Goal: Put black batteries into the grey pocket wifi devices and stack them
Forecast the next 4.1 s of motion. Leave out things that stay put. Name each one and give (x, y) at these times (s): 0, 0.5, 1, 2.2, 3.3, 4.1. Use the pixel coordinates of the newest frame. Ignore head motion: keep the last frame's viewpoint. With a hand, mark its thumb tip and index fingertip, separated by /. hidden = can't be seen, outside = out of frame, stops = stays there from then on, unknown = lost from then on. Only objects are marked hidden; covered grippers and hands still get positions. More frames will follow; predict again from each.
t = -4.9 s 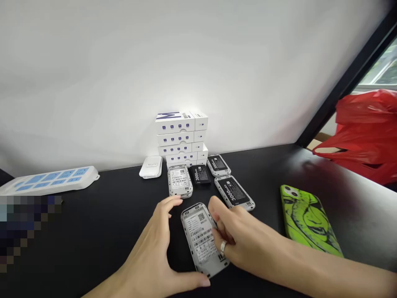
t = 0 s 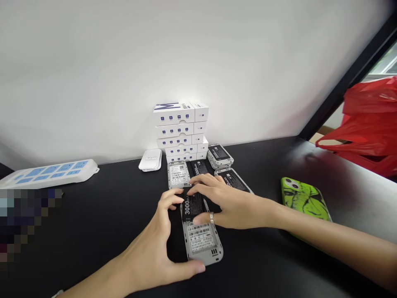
grey pocket wifi device: (202, 232) (202, 231) (202, 232) (236, 185) hidden hidden
grey pocket wifi device: (179, 174) (179, 174) (179, 174) (169, 189) (186, 223) (190, 220)
black 3000mAh battery: (194, 204) (200, 220) (201, 229) (235, 182) hidden hidden
black 3000mAh battery: (198, 168) (198, 168) (198, 168) (198, 168) (195, 186) (188, 216)
left hand: (198, 260)/(184, 202) (196, 262)/(184, 202) (202, 263)/(184, 202) (183, 221)/(187, 203) (193, 251)/(176, 187) (188, 228)/(175, 189)
right hand: (195, 227)/(187, 197) (206, 246)/(188, 203) (216, 274)/(181, 209) (230, 189)/(216, 173) (202, 204)/(187, 172) (200, 256)/(175, 199)

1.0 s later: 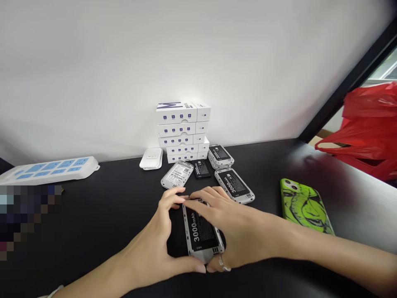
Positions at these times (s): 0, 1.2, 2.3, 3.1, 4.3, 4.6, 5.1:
grey pocket wifi device: (203, 231) (237, 185) hidden hidden (237, 185) (248, 199) (194, 232)
grey pocket wifi device: (177, 175) (171, 188) (187, 221) (191, 219) (219, 150) stops
black 3000mAh battery: (202, 228) (236, 182) hidden hidden (236, 181) (248, 197) (192, 228)
black 3000mAh battery: (202, 169) (202, 169) (196, 186) (189, 215) (219, 149) stops
left hand: (203, 261)/(186, 200) (184, 220)/(188, 202) (194, 250)/(177, 186) (189, 227)/(176, 187) (185, 219)/(181, 193) (186, 219)/(181, 192) (199, 275)/(186, 194)
right hand: (216, 272)/(182, 207) (231, 189)/(218, 173) (203, 203)/(188, 171) (201, 255)/(176, 197) (237, 188)/(236, 167) (247, 193)/(239, 176) (195, 227)/(192, 205)

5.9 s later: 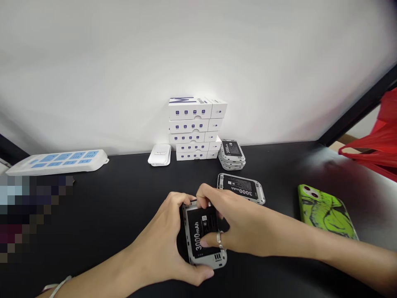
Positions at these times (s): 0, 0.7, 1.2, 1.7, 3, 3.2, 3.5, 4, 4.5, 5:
grey pocket wifi device: (241, 188) (241, 188) (241, 188) (241, 188) (217, 239) (217, 239) (217, 238) (215, 234) (214, 232) (211, 226)
grey pocket wifi device: (204, 235) (201, 220) (198, 216) (186, 174) stops
black 3000mAh battery: (240, 186) (240, 186) hidden hidden (216, 232) (215, 232) (218, 230) (214, 170) (205, 168) (205, 167)
black 3000mAh battery: (203, 230) (208, 170) (204, 169) (204, 169) (204, 169) (204, 169) (204, 169) (204, 169) hidden hidden
left hand: (201, 271)/(193, 208) (203, 250)/(186, 194) (198, 242)/(186, 199) (204, 235)/(188, 197) (213, 279)/(201, 204) (213, 275)/(197, 202) (210, 272)/(196, 201) (210, 272)/(196, 202) (211, 273)/(196, 201) (210, 267)/(194, 206)
right hand: (207, 243)/(206, 213) (203, 182)/(200, 167) (205, 191)/(203, 184) (196, 173)/(193, 169) (205, 246)/(210, 211) (202, 246)/(208, 208) (212, 246)/(214, 209) (211, 163)/(210, 167) (204, 173)/(209, 172) (206, 177)/(209, 175)

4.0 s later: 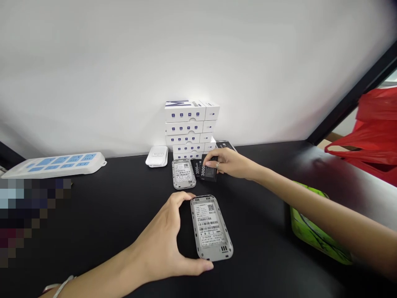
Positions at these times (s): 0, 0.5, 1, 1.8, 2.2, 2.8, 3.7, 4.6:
grey pocket wifi device: (210, 228) (209, 226) (206, 221) (182, 170) stops
grey pocket wifi device: (226, 147) (226, 147) (226, 147) (226, 147) (228, 150) (215, 214) (200, 222) (200, 219)
black 3000mAh battery: (209, 169) (201, 167) (201, 166) (200, 166) (200, 165) (200, 165) (200, 165) hidden
black 3000mAh battery: (225, 145) (225, 145) (225, 145) (225, 145) (227, 148) (214, 211) (198, 215) (204, 168)
left hand: (207, 265)/(192, 199) (207, 265)/(192, 198) (206, 259)/(191, 203) (197, 228)/(191, 207) (195, 230)/(191, 208) (207, 258)/(193, 209) (206, 257)/(193, 202) (208, 255)/(187, 190)
right hand: (207, 162)/(206, 166) (201, 172)/(205, 171) (202, 175)/(205, 174) (189, 168)/(206, 168) (231, 161)/(223, 137) (224, 253)/(213, 197) (195, 238)/(197, 202) (206, 176)/(201, 165)

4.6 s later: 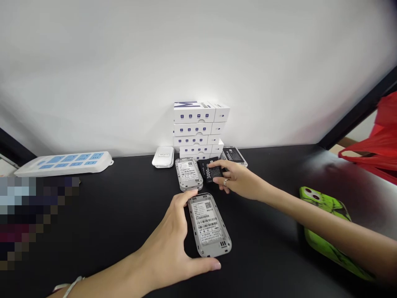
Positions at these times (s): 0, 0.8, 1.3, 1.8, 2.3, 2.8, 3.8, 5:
grey pocket wifi device: (234, 156) (234, 156) (234, 157) (235, 157) (221, 243) (222, 244) (220, 238) (190, 164)
grey pocket wifi device: (209, 224) (208, 198) (190, 167) (190, 168) (190, 168) (190, 168) (190, 168) hidden
black 3000mAh battery: (233, 154) (233, 154) (234, 154) (235, 155) (221, 237) (220, 235) (212, 165) hidden
left hand: (217, 262)/(196, 193) (219, 261)/(201, 214) (207, 243)/(211, 220) (206, 243)/(212, 221) (221, 291)/(210, 212) (219, 285)/(206, 205) (218, 281)/(205, 203) (211, 251)/(212, 227)
right hand: (214, 179)/(208, 167) (212, 189)/(234, 199) (198, 160)/(220, 164) (235, 172)/(227, 141) (230, 286)/(212, 222) (209, 249)/(217, 216) (217, 176)/(210, 166) (199, 164)/(214, 175)

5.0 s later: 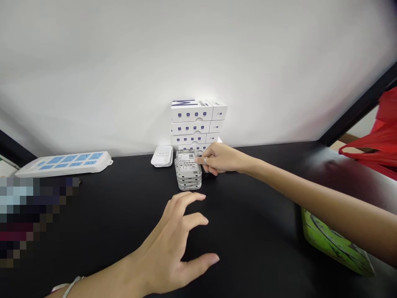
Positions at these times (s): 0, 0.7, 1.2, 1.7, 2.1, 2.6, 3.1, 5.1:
grey pocket wifi device: hidden (235, 164) (217, 230) (215, 231) (212, 227) (212, 223) (212, 224) (189, 160)
black 3000mAh battery: hidden (235, 162) (218, 226) (215, 224) (213, 202) (212, 163) stops
left hand: (208, 248)/(209, 225) (209, 250)/(213, 246) (224, 291)/(207, 201) (213, 263)/(203, 201) (211, 254)/(194, 190) (211, 254)/(197, 189) (211, 261)/(203, 198) (175, 173)/(168, 192)
right hand: (197, 163)/(212, 173) (230, 181)/(233, 154) (212, 264)/(209, 211) (209, 234)/(215, 208) (214, 197)/(208, 174) (212, 169)/(210, 161) (214, 179)/(225, 170) (275, 155)/(293, 159)

